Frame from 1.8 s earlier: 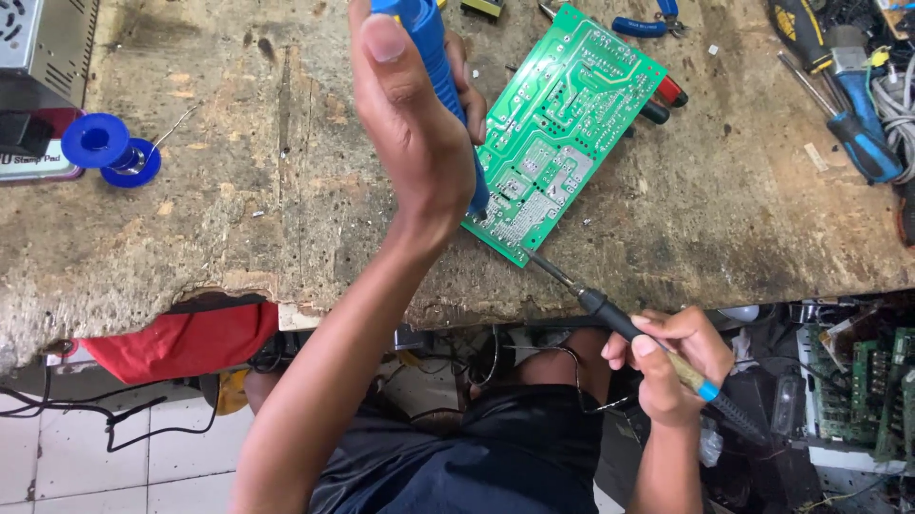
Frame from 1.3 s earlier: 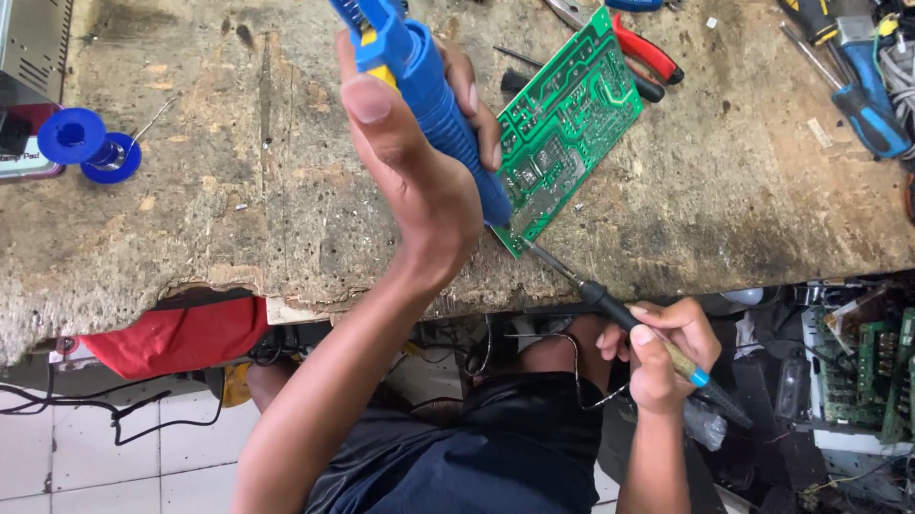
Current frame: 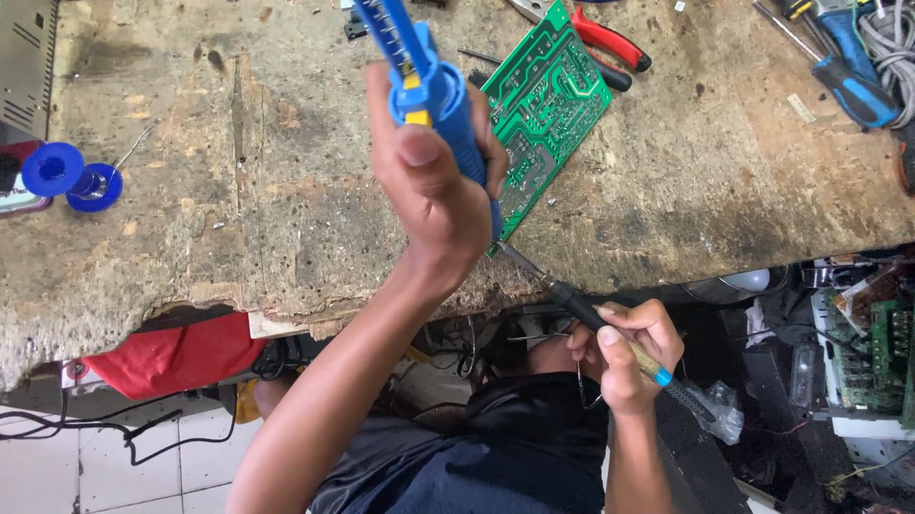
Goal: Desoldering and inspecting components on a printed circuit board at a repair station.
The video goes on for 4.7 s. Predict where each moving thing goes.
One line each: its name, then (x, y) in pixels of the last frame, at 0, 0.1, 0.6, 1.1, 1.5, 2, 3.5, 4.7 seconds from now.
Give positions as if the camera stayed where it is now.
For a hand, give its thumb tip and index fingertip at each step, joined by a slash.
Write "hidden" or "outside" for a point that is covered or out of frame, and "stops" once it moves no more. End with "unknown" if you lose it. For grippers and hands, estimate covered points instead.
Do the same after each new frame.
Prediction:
green printed circuit board: (536, 126) (536, 126) (536, 126) (536, 126) (536, 126) (536, 126) (508, 127) (489, 105)
blue desoldering pump: (433, 100) (443, 93) (492, 83) (506, 83) (514, 75) (199, 43) (274, 148) (274, 148)
soldering iron: (583, 310) (583, 309) (586, 308) (587, 308) (587, 313) (699, 309) outside hidden
left hand: (414, 154)/(453, 95) (429, 149)/(468, 94) (484, 135)/(504, 77) (514, 142)/(526, 89) (527, 133)/(525, 90) (221, 9)/(191, 9) (466, 226)/(391, 81) (397, 173)/(357, 120)
right hand: (605, 329)/(613, 330) (606, 329)/(612, 331) (608, 326)/(617, 329) (609, 327)/(616, 328) (608, 331)/(618, 330) (714, 342)/(720, 327) outside (442, 212)/(444, 198)

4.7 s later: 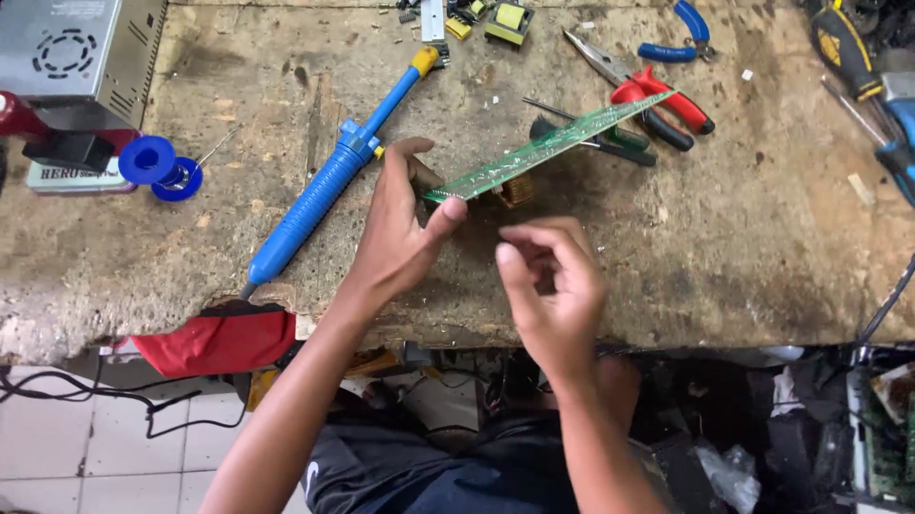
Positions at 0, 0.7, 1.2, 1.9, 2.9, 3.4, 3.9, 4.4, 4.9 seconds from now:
green printed circuit board: (550, 147) (496, 166) (506, 174) (539, 179) (546, 196) (556, 209) (551, 203) (484, 200) (507, 132)
small green-handled screwdriver: (608, 133) (608, 133) (608, 133) (608, 133) (608, 133) (608, 133) (608, 133) (640, 223) (644, 227)
small black brush: (589, 143) (589, 143) (589, 143) (589, 143) (589, 143) (589, 143) (589, 143) (606, 228) (611, 215)
left hand: (465, 205)/(426, 147) (464, 225)/(410, 144) (506, 284)/(444, 151) (485, 277)/(466, 161) (501, 268)/(432, 142) (480, 213)/(417, 171) (460, 141)/(427, 119) outside outside
right hand: (501, 246)/(503, 233) (558, 203)/(566, 189) (598, 217)/(598, 207) (635, 211)/(634, 205) (646, 216)/(644, 207) (663, 203)/(692, 174) (677, 229)/(700, 206) (631, 229)/(634, 200) (636, 229)/(640, 215)

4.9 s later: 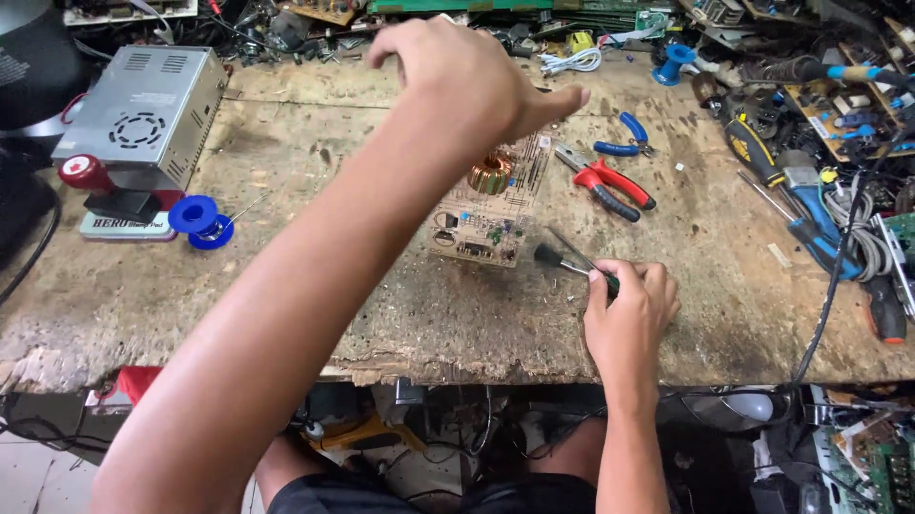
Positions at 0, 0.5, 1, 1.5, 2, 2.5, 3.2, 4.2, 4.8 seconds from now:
green printed circuit board: (490, 193) (494, 188) (483, 196) (479, 290) (477, 315) (463, 315) (455, 311) stops
small green-handled screwdriver: (600, 276) (602, 269) (603, 269) (604, 268) (606, 268) (554, 292) (521, 278) stops
small black brush: (575, 267) (583, 266) (589, 264) (586, 264) (590, 257) (575, 261) stops
left hand: (599, 96)/(453, 78) (587, 71)/(514, 31) (568, 55)/(466, 99) (540, 178)/(473, 181) (493, 255)/(472, 211) (474, 278)/(452, 215) (465, 275)/(447, 211) (465, 277)/(446, 222) (465, 279)/(446, 223)
right hand: (595, 278)/(598, 267) (599, 278)/(602, 273) (602, 278)/(606, 270) (597, 279)/(604, 272) (601, 274)/(606, 262) (544, 294)/(534, 284) (519, 282)/(515, 276) (520, 284)/(514, 284) (525, 290)/(526, 282)

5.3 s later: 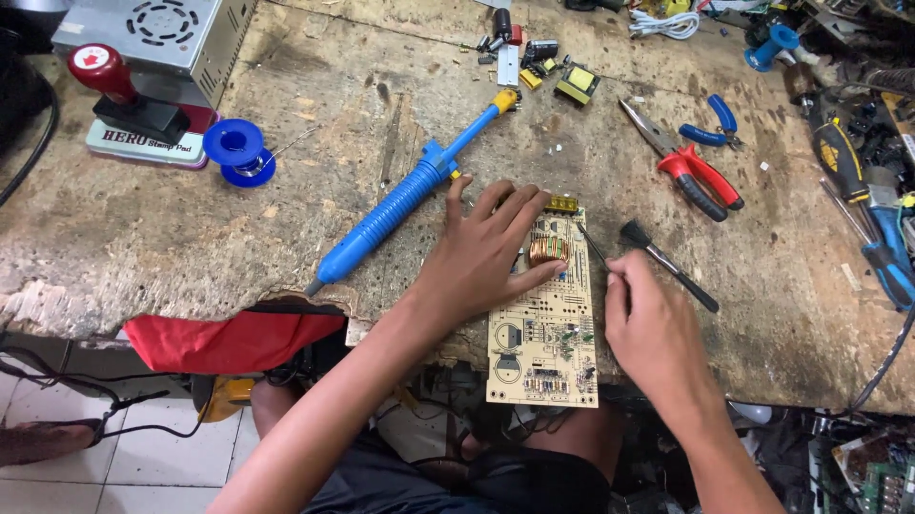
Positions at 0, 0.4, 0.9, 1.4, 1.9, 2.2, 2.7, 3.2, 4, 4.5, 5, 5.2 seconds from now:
green printed circuit board: (543, 304) (542, 305) (543, 306) (568, 272) (597, 317) (611, 297) (558, 290) (548, 292) (533, 303) (567, 267) (567, 276) (571, 277)
small green-handled screwdriver: (618, 277) (615, 271) (607, 271) (647, 279) (673, 284) stops
left hand: (562, 269)/(543, 201) (560, 270)/(544, 201) (562, 273)/(550, 229) (580, 262)/(584, 217) (604, 293)/(666, 369) (587, 301)/(607, 291) (478, 374)/(494, 328) (406, 366)/(452, 346) (389, 364)/(437, 358) (335, 424)/(367, 390) (310, 365)/(326, 323) (372, 256)/(365, 227)
right hand: (617, 287)/(607, 280) (626, 288)/(610, 280) (619, 292)/(610, 284) (658, 299)/(663, 264) (682, 388)/(614, 314) (684, 459)/(624, 296) (599, 381)/(638, 261) (591, 375)/(609, 259) (583, 383)/(591, 276) (609, 340)/(610, 230) (604, 330)/(622, 231) (608, 300)/(628, 221)

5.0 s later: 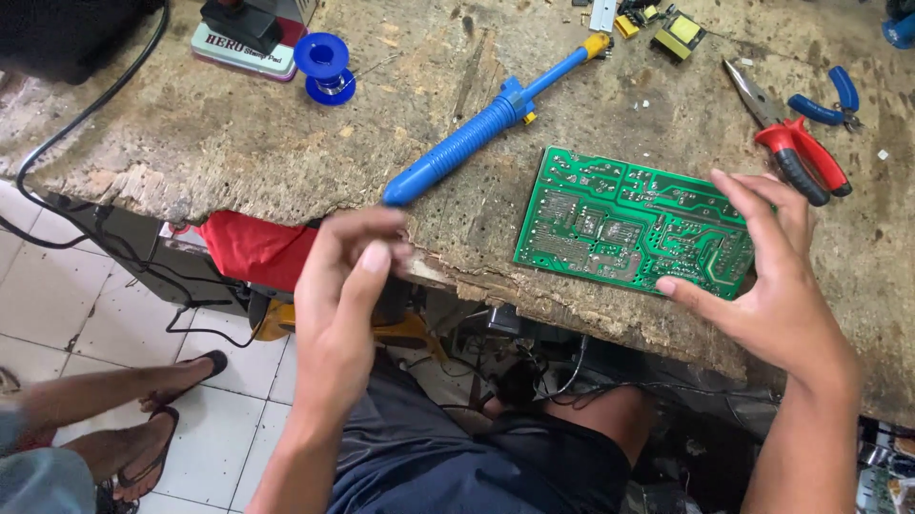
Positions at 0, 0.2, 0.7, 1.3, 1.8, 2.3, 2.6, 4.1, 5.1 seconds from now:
green printed circuit board: (636, 226) (640, 228) (639, 216) (632, 216) (629, 238) (617, 256) (611, 247) (615, 251) (627, 264)
blue desoldering pump: (496, 119) (496, 119) (495, 117) (372, 248) (357, 296) (369, 311) (372, 315) (402, 493) (454, 143)
left hand: (378, 249)/(395, 217) (452, 149)/(444, 130) (499, 135)/(473, 106) (379, 277)/(356, 254) (360, 321)/(344, 303) (369, 335)/(356, 316) (370, 340)/(360, 317) (513, 484)/(500, 510) (387, 161)/(509, 184)
right hand: (668, 284)/(710, 180) (679, 252)/(718, 171) (691, 236)/(740, 190) (659, 256)/(711, 181) (639, 280)/(676, 222) (610, 305)/(697, 220) (586, 283)/(679, 241) (599, 493)/(598, 510) (616, 367)/(637, 331)

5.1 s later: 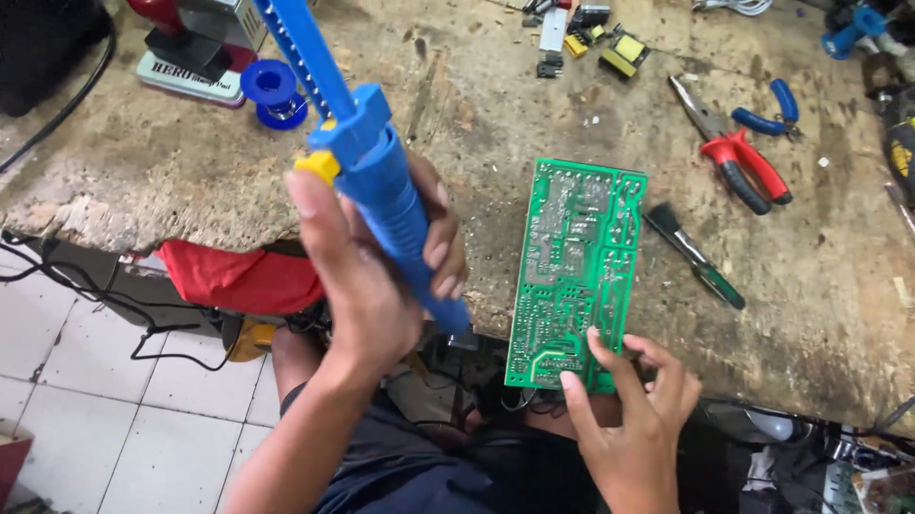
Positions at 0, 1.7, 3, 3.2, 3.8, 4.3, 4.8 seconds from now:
blue desoldering pump: (375, 171) (458, 232) (410, 221) (409, 219) (389, 177) (426, 66) (447, 67)
soldering iron: hidden (896, 243) (622, 285) (622, 283) (615, 285) stops
left hand: (289, 197)/(429, 210) (417, 270)/(506, 236) (369, 266)/(465, 227) (368, 263)/(466, 226) (332, 227)/(450, 178) (359, 100)/(477, 78) (391, 98)/(497, 81)
right hand: (570, 378)/(588, 341) outside (643, 314)/(651, 322) (644, 313)/(654, 321) (637, 315)/(643, 327) stops

